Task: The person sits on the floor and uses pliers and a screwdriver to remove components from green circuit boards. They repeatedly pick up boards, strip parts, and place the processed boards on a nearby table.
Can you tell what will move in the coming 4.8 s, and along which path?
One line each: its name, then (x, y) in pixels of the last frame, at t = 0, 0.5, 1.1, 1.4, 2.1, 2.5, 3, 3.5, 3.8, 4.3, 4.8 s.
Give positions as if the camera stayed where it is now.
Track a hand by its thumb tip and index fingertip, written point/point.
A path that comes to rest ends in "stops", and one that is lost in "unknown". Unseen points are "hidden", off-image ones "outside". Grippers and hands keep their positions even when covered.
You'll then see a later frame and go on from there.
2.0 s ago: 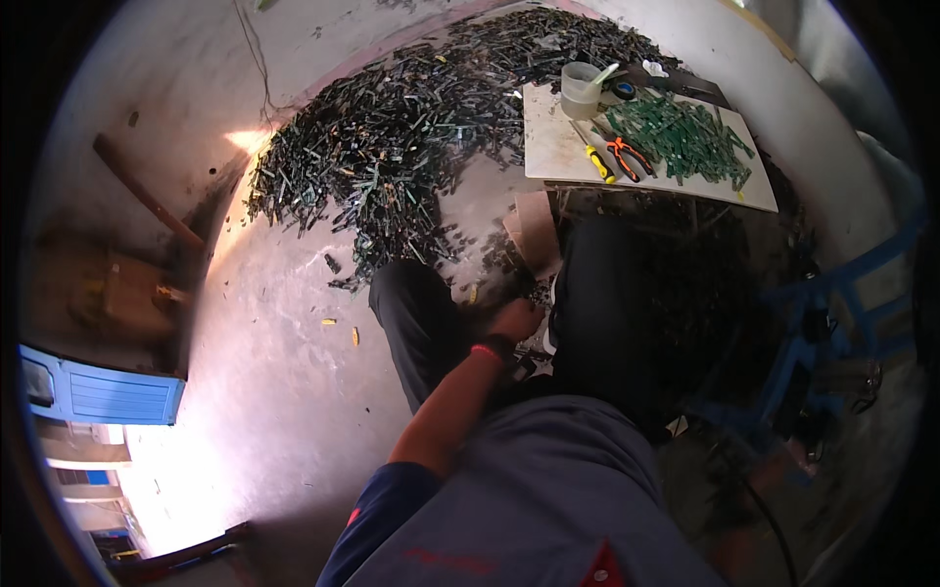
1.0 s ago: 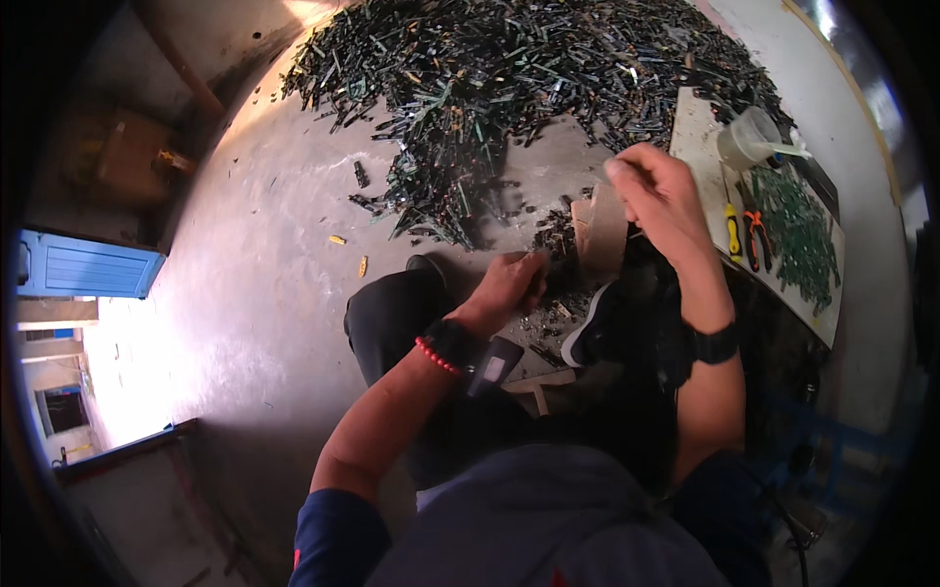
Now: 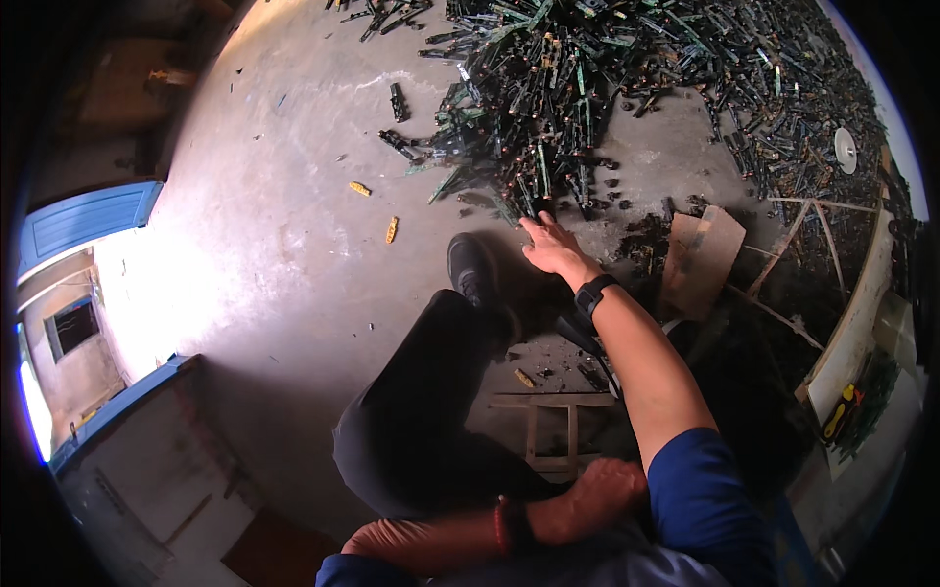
narrow green circuit board strip: hidden (556, 216) (681, 383) (697, 430) (685, 410) (696, 410) (695, 405) (694, 403) (690, 402) (686, 407) (703, 408)
left hand: (634, 494)/(630, 491) (651, 492)/(641, 483) (647, 424)/(625, 420) (634, 399)/(608, 417) (669, 396)/(642, 418) (679, 399)/(653, 419) (676, 378)/(660, 411) (679, 378)/(667, 413) (678, 381)/(667, 418) (681, 394)/(666, 427) (689, 403)/(676, 429)
right hand: (528, 247)/(527, 218) (580, 229)/(577, 223) (713, 408)/(709, 395) (725, 444)/(722, 431) (711, 417)/(709, 407) (723, 418)/(726, 405) (721, 412)/(726, 407) (723, 405)/(723, 396) (720, 404)/(720, 396) (717, 401)/(717, 388) (715, 419)/(718, 411)

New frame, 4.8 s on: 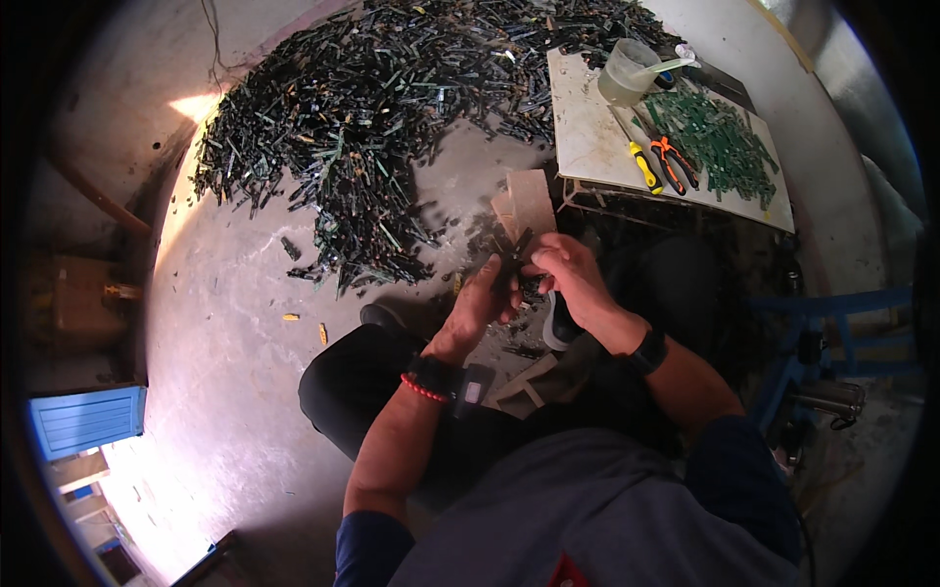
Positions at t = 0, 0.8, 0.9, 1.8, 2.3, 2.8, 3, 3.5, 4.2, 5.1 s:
orange and black needle-nose pliers: (662, 147) (662, 147) (662, 147) (662, 147) (662, 147) (662, 147) (663, 145) (664, 149) (626, 256) (559, 278)
right hand: (536, 255)/(537, 251) (513, 252)/(503, 246) (512, 252)/(502, 247) (512, 254)/(503, 249) (514, 257)/(501, 247) (654, 173)/(664, 156) (664, 159)/(678, 145) (667, 170)/(687, 156) (639, 293)/(609, 279) (584, 302)/(584, 265)

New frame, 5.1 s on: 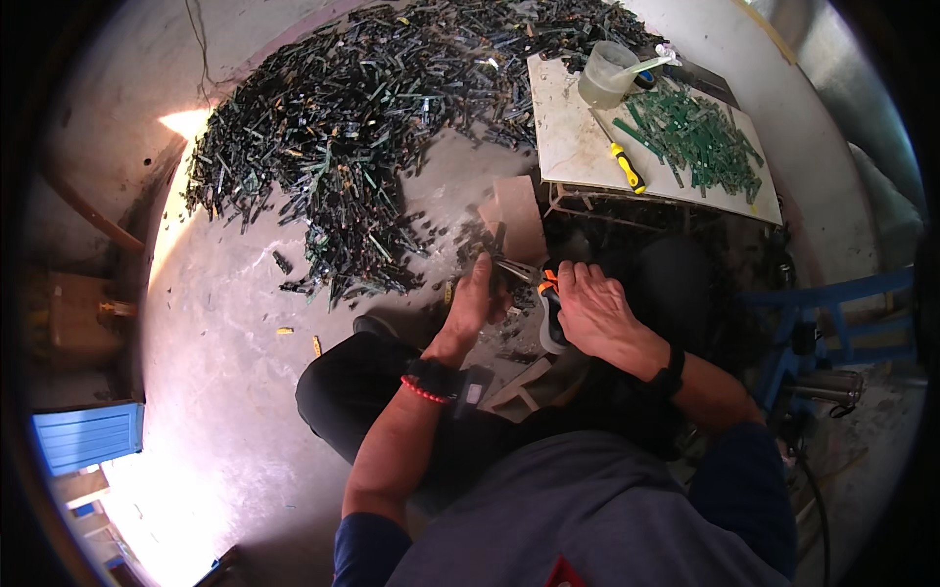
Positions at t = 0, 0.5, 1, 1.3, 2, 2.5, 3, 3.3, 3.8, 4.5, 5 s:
orange and black needle-nose pliers: (545, 282) (547, 271) (552, 262) (548, 268) (527, 293) (524, 291) (527, 288) (536, 279) (535, 302) (521, 307) (527, 281)
narrow green circuit board strip: (496, 254) (505, 251) (500, 228) (498, 236) (484, 248) (482, 251) (486, 253) (487, 256) (487, 259) (479, 254) (476, 252)
left hand: (482, 253)/(499, 292) (494, 254)/(501, 272) (494, 235)/(509, 267) (488, 238)/(506, 272) (466, 249)/(485, 288) (466, 251)/(487, 287) (472, 250)/(488, 293) (472, 253)/(487, 299) (470, 256)/(485, 303) (469, 256)/(490, 290) (460, 254)/(477, 296)
right hand: (572, 304)/(570, 268) (568, 297)/(564, 257) (566, 284)/(560, 249) (553, 289)/(558, 267) (543, 326)/(539, 322) (537, 326)/(535, 323) (540, 319)/(549, 317) (546, 300)/(561, 296) (540, 319)/(542, 336) (522, 321)/(528, 339) (524, 299)/(540, 293)

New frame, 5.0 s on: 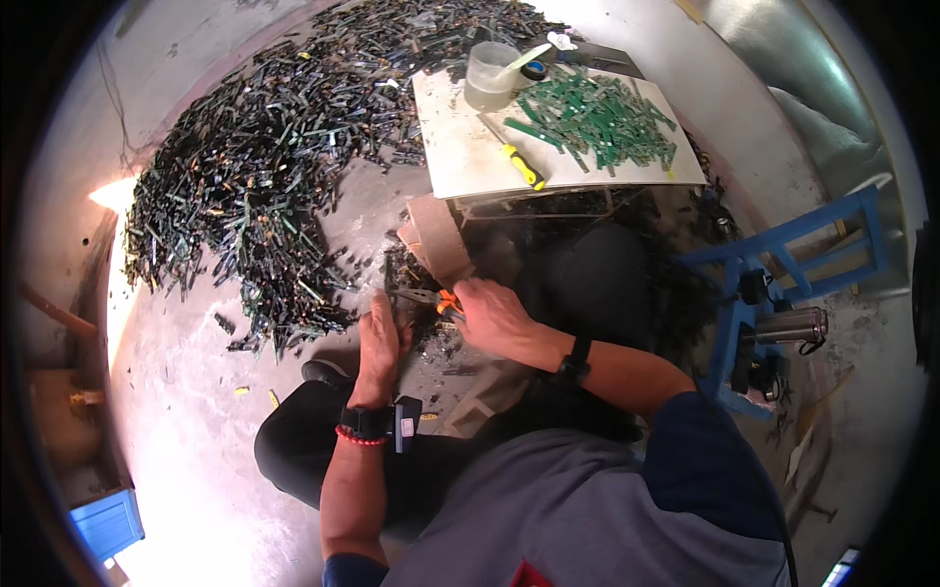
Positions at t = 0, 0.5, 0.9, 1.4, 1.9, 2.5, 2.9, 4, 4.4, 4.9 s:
orange and black needle-nose pliers: (445, 301) (445, 292) (433, 327) (434, 330) (458, 291) (444, 326) (456, 319) (412, 226) (441, 255) (474, 232)
narrow green circuit board strip: (389, 283) (386, 281) (381, 287) (390, 287) (395, 278) (387, 287) (379, 288) (414, 303) (419, 319) (392, 288)
left hand: (374, 289)/(400, 326) (372, 286)/(398, 321) (371, 286)/(414, 310) (384, 293)/(412, 301) (382, 283)/(409, 318) (374, 290)/(406, 327) (362, 282)/(385, 318) (400, 289)/(412, 330) (386, 286)/(421, 331) (340, 279)/(400, 303)
right hand: (446, 319)/(462, 309) (449, 307)/(457, 289) (440, 343)/(452, 357) (443, 348)/(450, 364) (465, 306)/(471, 284) (448, 339)/(462, 342) (460, 343)/(465, 345) (416, 253)/(420, 243) (447, 279)/(451, 273) (456, 255)/(460, 258)

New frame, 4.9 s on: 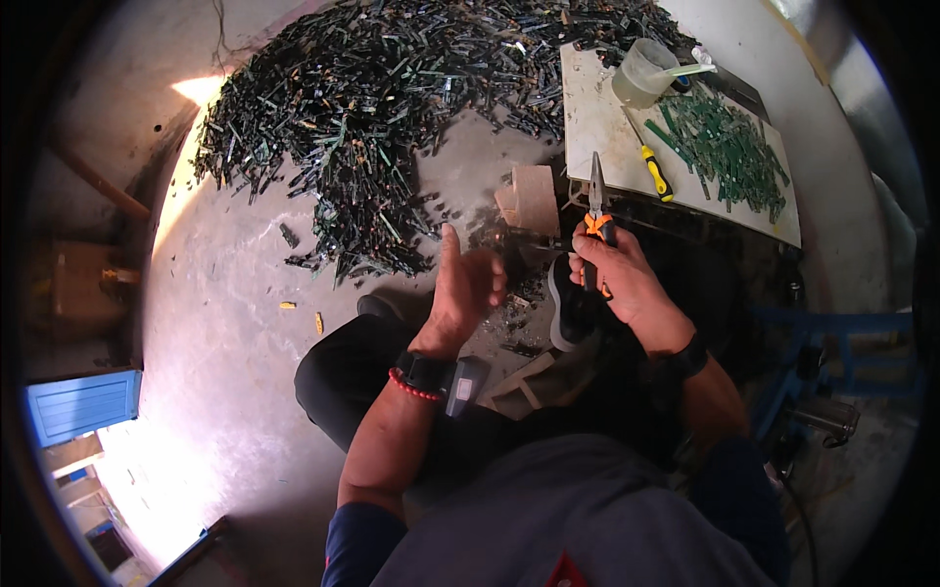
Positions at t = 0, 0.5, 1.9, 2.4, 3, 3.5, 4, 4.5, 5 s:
orange and black needle-nose pliers: (598, 223) (529, 272) (528, 306) (535, 298) (548, 298) (531, 297) (533, 280) (525, 280) (518, 289)
narrow green circuit board strip: (496, 251) (472, 265) (479, 254) (489, 252) (498, 260) (489, 251) (480, 253) (470, 257) (473, 262)
left hand: (443, 227)/(500, 268) (439, 224)/(499, 268) (463, 228)/(504, 263) (476, 232)/(506, 279) (489, 248)/(490, 298) (471, 240)/(480, 289) (466, 235)/(481, 284) (452, 235)/(469, 280) (462, 245)/(472, 288)
right hand: (574, 240)/(575, 243) (508, 291)/(507, 290) (530, 330)/(520, 335) (541, 318)/(532, 335) (556, 318)/(552, 338) (538, 314)/(548, 301) (543, 296)/(556, 280) (533, 298)/(548, 284) (520, 308)/(536, 304)

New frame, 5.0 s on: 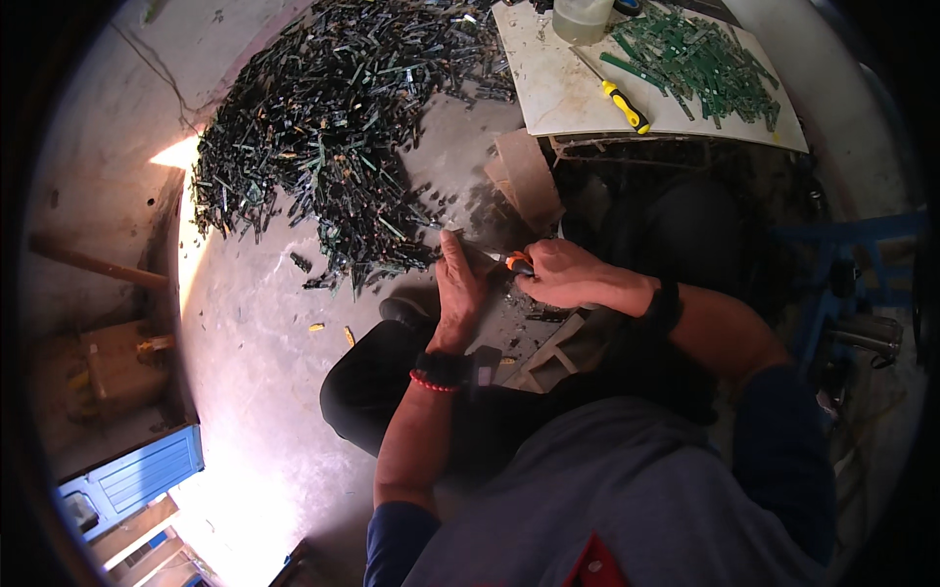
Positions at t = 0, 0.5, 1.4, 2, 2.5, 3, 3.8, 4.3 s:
orange and black needle-nose pliers: (515, 261) (523, 253) (506, 316) (545, 404) (585, 337) (586, 298) (595, 406) (578, 370)
narrow green circuit board strip: (461, 247) (463, 254) (448, 271) (483, 335) (529, 305) (519, 303) (535, 338) (522, 318)
left hand: (444, 233)/(469, 271) (444, 234)/(471, 278) (439, 269)/(473, 303) (470, 344)/(519, 341) (517, 312)/(543, 334) (512, 311)/(535, 335) (521, 350)/(553, 357) (500, 322)/(547, 344)
right hand: (521, 280)/(538, 272) (537, 266)/(544, 250) (508, 333)/(523, 345) (555, 423)/(560, 432) (589, 352)/(594, 359) (588, 334)/(592, 321) (618, 412)/(610, 432) (590, 391)/(583, 397)

